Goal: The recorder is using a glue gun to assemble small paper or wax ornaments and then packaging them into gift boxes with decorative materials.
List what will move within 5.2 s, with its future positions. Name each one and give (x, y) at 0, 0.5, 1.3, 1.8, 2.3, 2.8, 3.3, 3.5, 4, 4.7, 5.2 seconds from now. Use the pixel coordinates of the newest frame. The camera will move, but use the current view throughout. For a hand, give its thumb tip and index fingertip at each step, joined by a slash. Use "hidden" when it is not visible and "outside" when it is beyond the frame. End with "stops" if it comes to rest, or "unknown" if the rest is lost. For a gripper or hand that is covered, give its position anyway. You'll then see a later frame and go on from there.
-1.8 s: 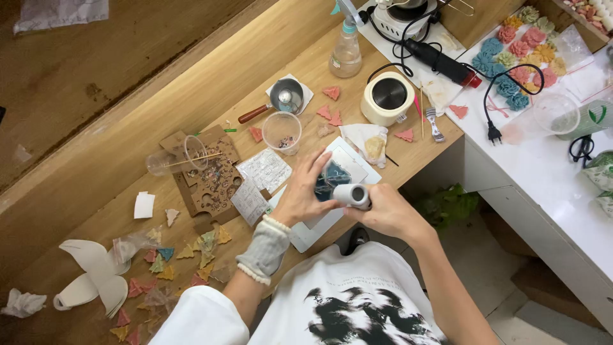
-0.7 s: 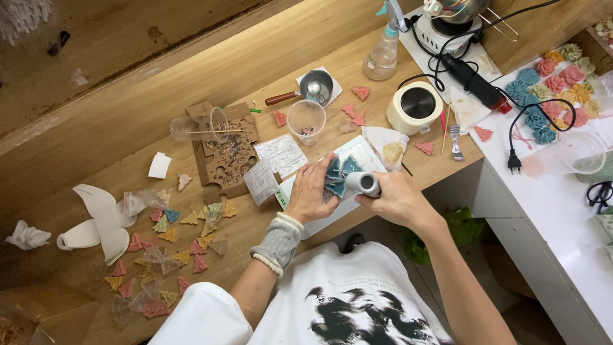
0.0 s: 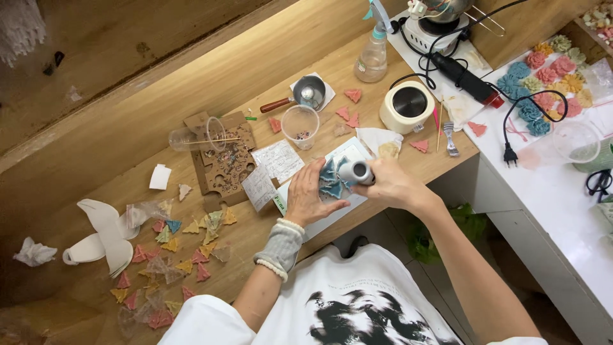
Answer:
white handheld blower: (359, 173) (362, 174) (363, 181) (341, 187) (347, 186) (355, 178) (358, 174) (356, 177) (349, 174) (349, 179) (358, 185)
right hand: (354, 190)/(358, 179) (357, 193)/(362, 180) (356, 200)/(359, 186) (340, 206)/(346, 193) (346, 202)/(349, 191) (358, 192)/(361, 182) (361, 189)/(366, 182) (358, 196)/(361, 186) (348, 189)/(351, 179) (352, 193)/(359, 183) (363, 201)/(365, 189)

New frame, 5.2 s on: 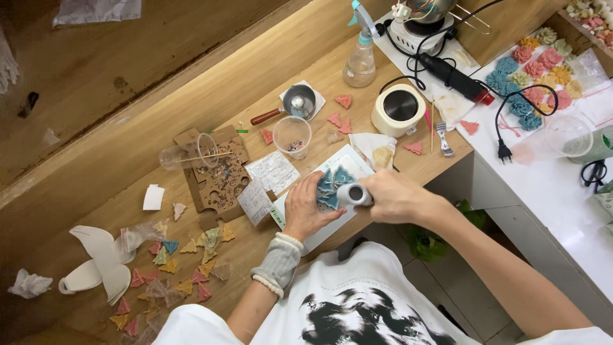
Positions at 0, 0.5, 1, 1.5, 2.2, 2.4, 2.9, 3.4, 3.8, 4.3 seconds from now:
white handheld blower: (356, 196) (369, 184) (369, 175) (360, 183) (337, 203) (360, 176) (368, 190) (351, 198) (348, 199) (350, 179)
right hand: (363, 212)/(364, 198) (375, 194)/(377, 188) (374, 191)/(372, 180) (366, 197)/(367, 190) (351, 217)/(352, 205) (365, 192)/(368, 184) (370, 204)/(371, 195) (357, 212)/(359, 203) (353, 214)/(355, 203) (350, 195)/(351, 184)

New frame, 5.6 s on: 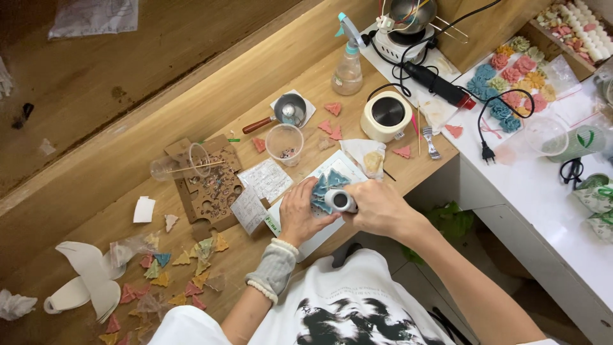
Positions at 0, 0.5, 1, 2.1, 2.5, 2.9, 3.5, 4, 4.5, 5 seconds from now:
white handheld blower: (342, 201) (337, 213) (350, 206) (362, 202) (328, 205) (328, 203) (354, 192) (350, 177) (338, 187) (331, 215)
right hand: (347, 217)/(350, 204) (347, 227)/(342, 216) (359, 220)/(357, 211) (375, 215)/(369, 206) (336, 220)/(337, 211) (345, 213)/(343, 204) (362, 207)/(362, 200) (356, 193)/(360, 185) (349, 199)/(350, 190) (344, 231)/(342, 223)

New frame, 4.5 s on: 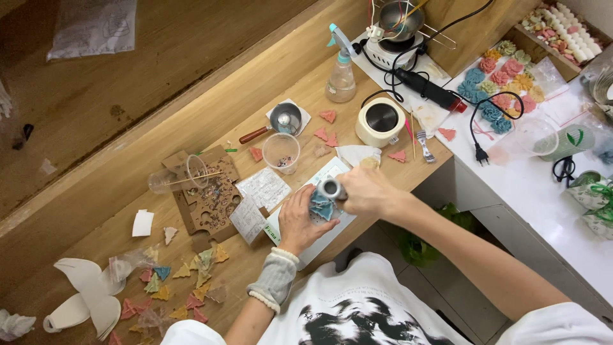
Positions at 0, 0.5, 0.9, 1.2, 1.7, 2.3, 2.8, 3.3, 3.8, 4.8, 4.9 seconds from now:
white handheld blower: (333, 190) (327, 218) (331, 205) (324, 214) (341, 191) (339, 189) (336, 217) (343, 229) (364, 217) (347, 217) (351, 204)
right hand: (345, 201)/(345, 193) (340, 233)/(339, 225) (338, 224)/(336, 209) (332, 231)/(333, 220) (346, 203)/(349, 194) (352, 198)/(356, 186) (326, 237)/(331, 223) (338, 248)/(342, 236) (361, 236)/(363, 222) (347, 234)/(349, 223) (350, 221)/(353, 209)

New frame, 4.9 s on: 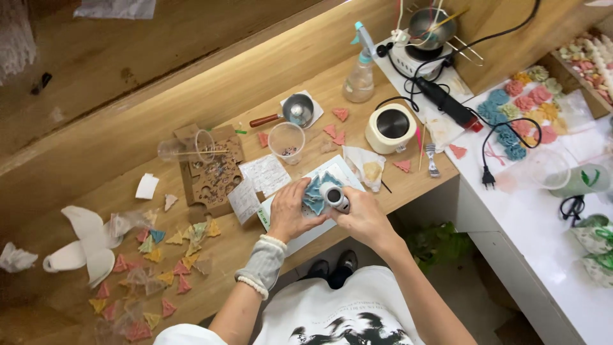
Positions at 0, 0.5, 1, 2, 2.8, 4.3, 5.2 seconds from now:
white handheld blower: (335, 197) (332, 204) (332, 209) (338, 203) (351, 188) (346, 198) (327, 183)
right hand: (331, 213)/(337, 203) (322, 217)/(331, 213) (320, 222)/(327, 217) (325, 217)/(337, 216) (343, 202)/(348, 196) (343, 215)/(347, 205) (331, 198)/(333, 188)

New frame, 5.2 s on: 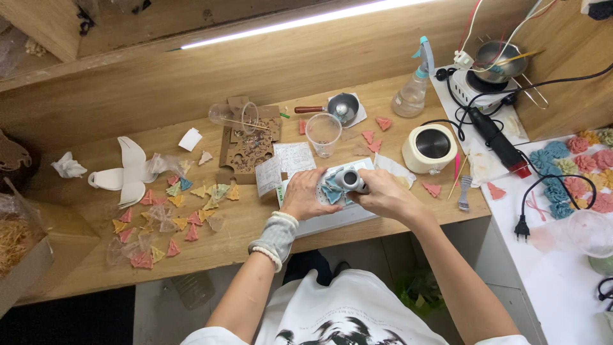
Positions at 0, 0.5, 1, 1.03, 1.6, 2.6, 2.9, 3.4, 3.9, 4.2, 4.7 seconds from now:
white handheld blower: (351, 181) (354, 183) (349, 191) (348, 191) (349, 184) (350, 179) (351, 179) (334, 205) (313, 186) (324, 182) (337, 185)
left hand: (340, 209)/(326, 168) (340, 210)/(326, 169) (340, 212)/(325, 168) (339, 212)/(325, 168) (338, 210)/(325, 169) (339, 211)/(325, 169) (340, 212)/(327, 170) (325, 210)/(344, 208) (310, 169)/(327, 180) (322, 165)/(337, 174) (340, 173)/(348, 184)
right hand: (351, 196)/(355, 188) (356, 197)/(359, 187) (356, 209)/(353, 200) (355, 206)/(352, 196) (356, 200)/(354, 190) (360, 195)/(363, 185) (359, 196)/(363, 188) (331, 225)/(333, 190) (382, 158)/(366, 156) (379, 160)/(362, 158) (375, 163)/(359, 162)

